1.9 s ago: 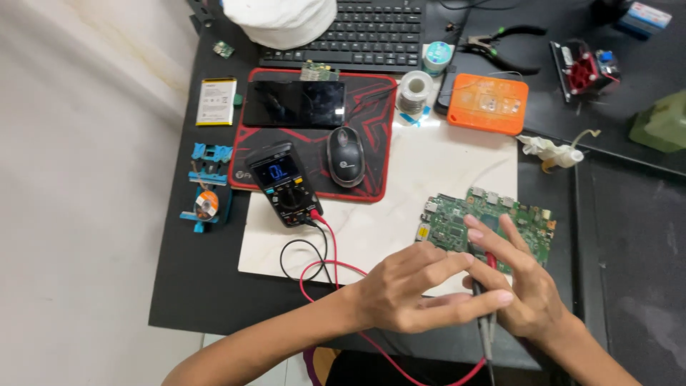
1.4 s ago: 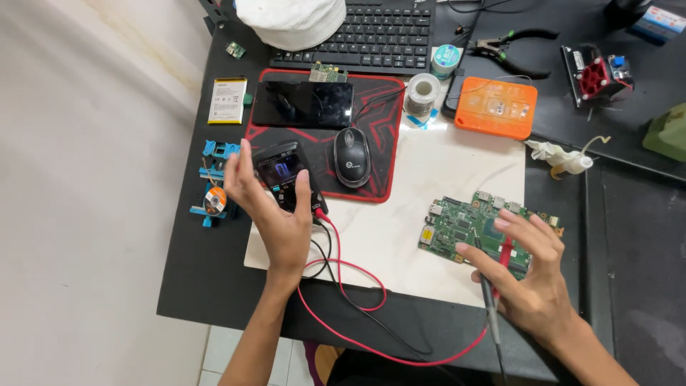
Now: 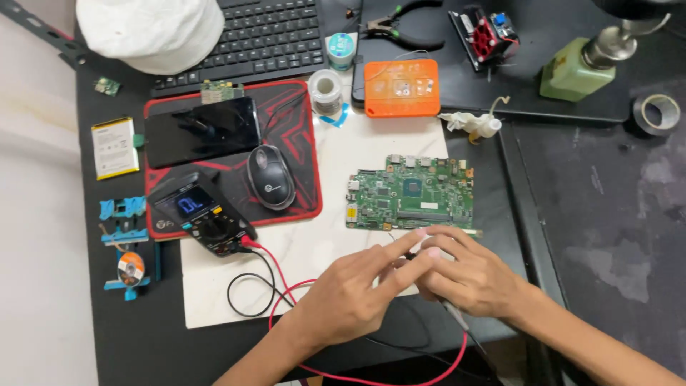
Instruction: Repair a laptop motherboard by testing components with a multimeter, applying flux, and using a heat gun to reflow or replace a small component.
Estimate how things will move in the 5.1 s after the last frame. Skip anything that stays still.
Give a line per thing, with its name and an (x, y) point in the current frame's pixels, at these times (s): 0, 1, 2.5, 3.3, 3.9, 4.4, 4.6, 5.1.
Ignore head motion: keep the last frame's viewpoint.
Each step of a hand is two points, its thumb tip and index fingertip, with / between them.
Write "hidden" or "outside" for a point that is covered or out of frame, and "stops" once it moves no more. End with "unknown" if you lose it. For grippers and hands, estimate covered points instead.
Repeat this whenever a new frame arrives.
red multimeter probe: (446, 302) (527, 177) (444, 194) (425, 201) (419, 192) (419, 192) (419, 192) (412, 197)
black multimeter probe: (413, 257) (400, 191) (343, 189) stops
left hand: (392, 271)/(428, 245) (423, 189)/(420, 172) (361, 185)/(361, 177) (358, 188)/(358, 178) stops
right hand: (420, 284)/(425, 272) (507, 175)/(498, 165) (428, 199)/(431, 187) (409, 205)/(411, 191) (404, 196)/(410, 189) (401, 196)/(406, 189) (402, 196)/(405, 190) (393, 200)/(399, 192)

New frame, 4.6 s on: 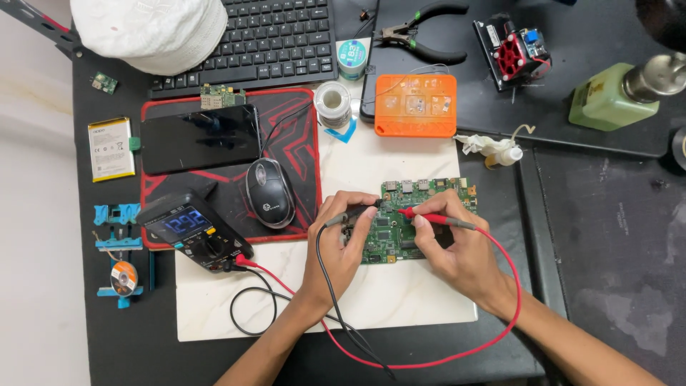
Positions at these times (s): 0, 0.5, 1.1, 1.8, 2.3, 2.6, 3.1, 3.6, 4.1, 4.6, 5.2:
red multimeter probe: (436, 219) (428, 225) (433, 201) (469, 257) (418, 267) (411, 268) (401, 267) (401, 265) (489, 227) (486, 242) (490, 246)
black multimeter probe: (352, 213) (351, 212) (356, 222) (361, 207) (355, 204) (353, 204) (357, 205) (363, 205) (363, 214) (362, 209) (386, 224)
left hand: (371, 212)/(372, 201) (366, 211)/(366, 202) (371, 221)/(368, 210) (381, 206)/(379, 198) (377, 204)/(373, 196) (377, 207)/(373, 198) (381, 208)/(377, 200) (381, 208)/(380, 200) (383, 215)/(381, 205) (378, 210)/(377, 199) (406, 220)/(406, 206)
right hand: (417, 222)/(421, 215) (408, 226)/(414, 218) (419, 211)/(418, 205) (450, 256)/(450, 244) (404, 259)/(404, 249) (405, 266)/(398, 248) (399, 266)/(396, 249) (395, 270)/(395, 251) (466, 220)/(474, 210) (466, 239)/(470, 222) (467, 243)/(476, 230)

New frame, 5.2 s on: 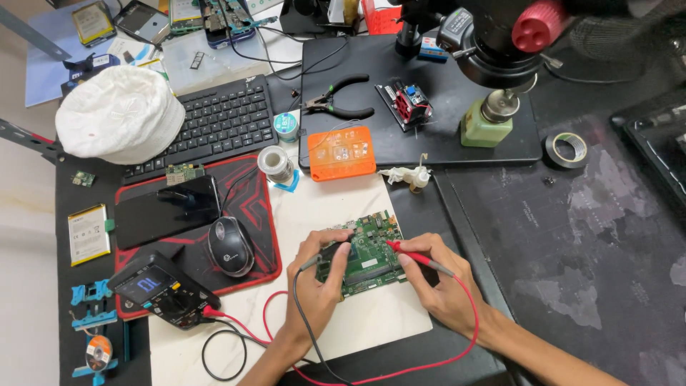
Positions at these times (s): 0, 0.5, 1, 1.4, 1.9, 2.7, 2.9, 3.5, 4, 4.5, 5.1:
green laptop motherboard: (353, 258) (353, 258) (353, 258) (353, 258) (353, 258) (358, 261) (360, 264) (363, 266) (371, 308) (361, 265) (357, 263)
red multimeter probe: (420, 258) (436, 234) (428, 238) (426, 241) (430, 242) (431, 238) (433, 241) (452, 237) (452, 247) (448, 243) (442, 253)
black multimeter probe: (326, 252) (355, 247) (351, 244) (348, 244) (341, 243) (258, 327) (258, 327) (258, 327) (258, 327) (258, 327) (258, 307)
left hand: (345, 247)/(343, 236) (371, 246)/(370, 237) (368, 247)/(366, 235) (367, 247)/(365, 237) (363, 248)/(361, 237) (342, 322)/(314, 250) (337, 320)/(319, 254) (337, 326)/(308, 263) (324, 373)/(304, 328) (331, 326)/(328, 261) (323, 323)/(333, 276)
right hand: (402, 259)/(406, 247) (423, 236)/(422, 229) (413, 241)/(415, 235) (412, 243)/(413, 235) (414, 241)/(410, 233) (409, 261)/(419, 250) (413, 261)/(422, 254) (433, 255)/(446, 258) (436, 271)/(453, 270) (431, 259)/(443, 260) (425, 267)/(433, 268)

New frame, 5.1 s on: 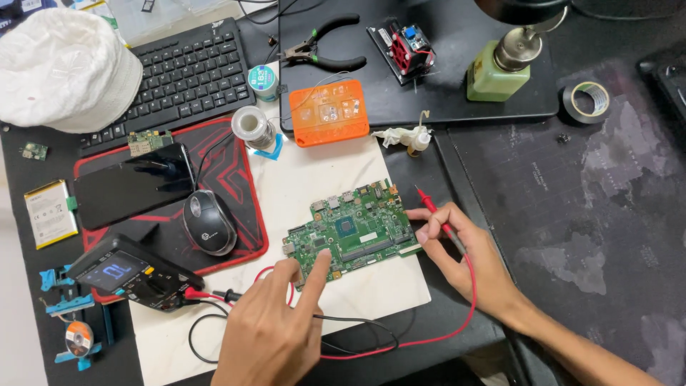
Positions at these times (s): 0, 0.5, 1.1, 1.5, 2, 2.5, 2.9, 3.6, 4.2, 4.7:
red multimeter probe: (442, 222) (458, 205) (433, 185) (440, 194) (440, 196) (439, 196) (438, 195) (432, 200) (439, 193) (436, 196)
black multimeter probe: (232, 296) (332, 256) (334, 182) (333, 174) (335, 170) (337, 171) (337, 173) (340, 176) (339, 181) (351, 183)
left hand: (313, 301)/(321, 252) (343, 233)/(350, 201) (354, 186)/(360, 179) (361, 186)/(364, 180) (359, 187)/(361, 180) (358, 187)/(362, 181) (359, 188)/(361, 181) (360, 190)/(362, 180) (363, 191)/(362, 181) (373, 200)/(376, 187)
right hand: (422, 237)/(431, 239) (480, 211)/(456, 189) (414, 192)/(407, 182) (420, 198)/(420, 188) (420, 200)/(418, 190) (420, 200)/(419, 189) (418, 200)/(416, 189) (413, 203)/(407, 195) (420, 195)/(418, 187) (417, 200)/(413, 193)

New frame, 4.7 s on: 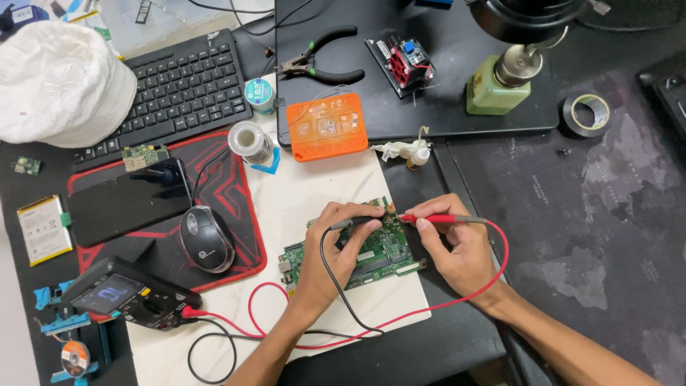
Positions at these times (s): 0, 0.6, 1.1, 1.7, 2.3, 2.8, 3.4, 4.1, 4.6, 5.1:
red multimeter probe: (439, 219) (439, 218) (442, 218) (441, 218) (437, 219) (436, 220) (434, 222) (440, 222) (373, 242) (354, 240)
black multimeter probe: (356, 221) (355, 221) (355, 221) (359, 222) (358, 223) (358, 222) (360, 219) (286, 253) (267, 252) (272, 253)
left hand: (376, 226)/(379, 212) (374, 225)/(377, 214) (375, 228)/(378, 220) (377, 228)/(380, 220) (376, 228)/(379, 223) (376, 228)/(379, 221) (377, 227)/(379, 221) (310, 249)/(312, 237) (288, 249)/(291, 249) (291, 249)/(293, 248)
right hand: (420, 223)/(416, 216) (418, 223)/(414, 216) (423, 222)/(421, 215) (421, 223)/(416, 218) (418, 223)/(413, 219) (417, 224)/(410, 219) (415, 227)/(409, 222) (419, 225)/(420, 213) (359, 252)/(351, 244) (342, 249)/(337, 241)

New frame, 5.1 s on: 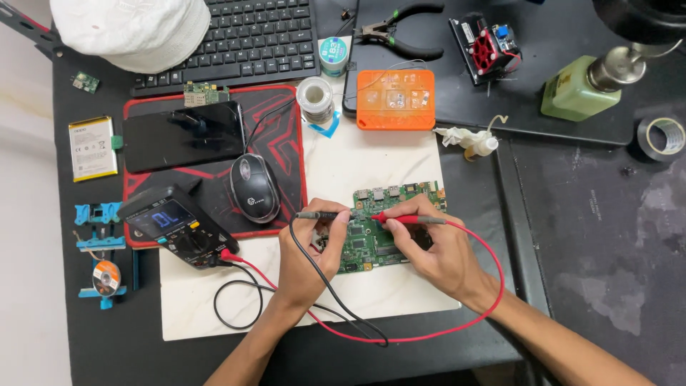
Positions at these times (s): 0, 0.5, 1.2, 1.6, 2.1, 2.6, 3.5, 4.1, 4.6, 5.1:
red multimeter probe: (407, 219) (407, 219) (402, 207) (411, 203) (419, 240) (411, 241) (411, 250) (497, 204) (487, 209) (483, 211)
black multimeter probe: (324, 216) (328, 215) (334, 211) (328, 207) (328, 216) (333, 223) (340, 234) (375, 200) (398, 189) (400, 193)
left hand: (344, 216)/(345, 215) (346, 214)/(349, 212) (350, 212)/(351, 203) (346, 208)/(348, 200) (349, 225)/(348, 222) (354, 232)/(352, 229) (355, 242)/(357, 237) (399, 206)/(401, 195) (416, 191)/(418, 186) (419, 196)/(421, 188)
right hand: (394, 226)/(388, 217) (395, 224)/(389, 218) (385, 212)/(386, 200) (394, 204)/(393, 198) (403, 244)/(403, 238) (395, 247)/(396, 241) (394, 255)/(396, 245) (482, 204)/(477, 198) (472, 206)/(467, 199) (469, 210)/(464, 201)

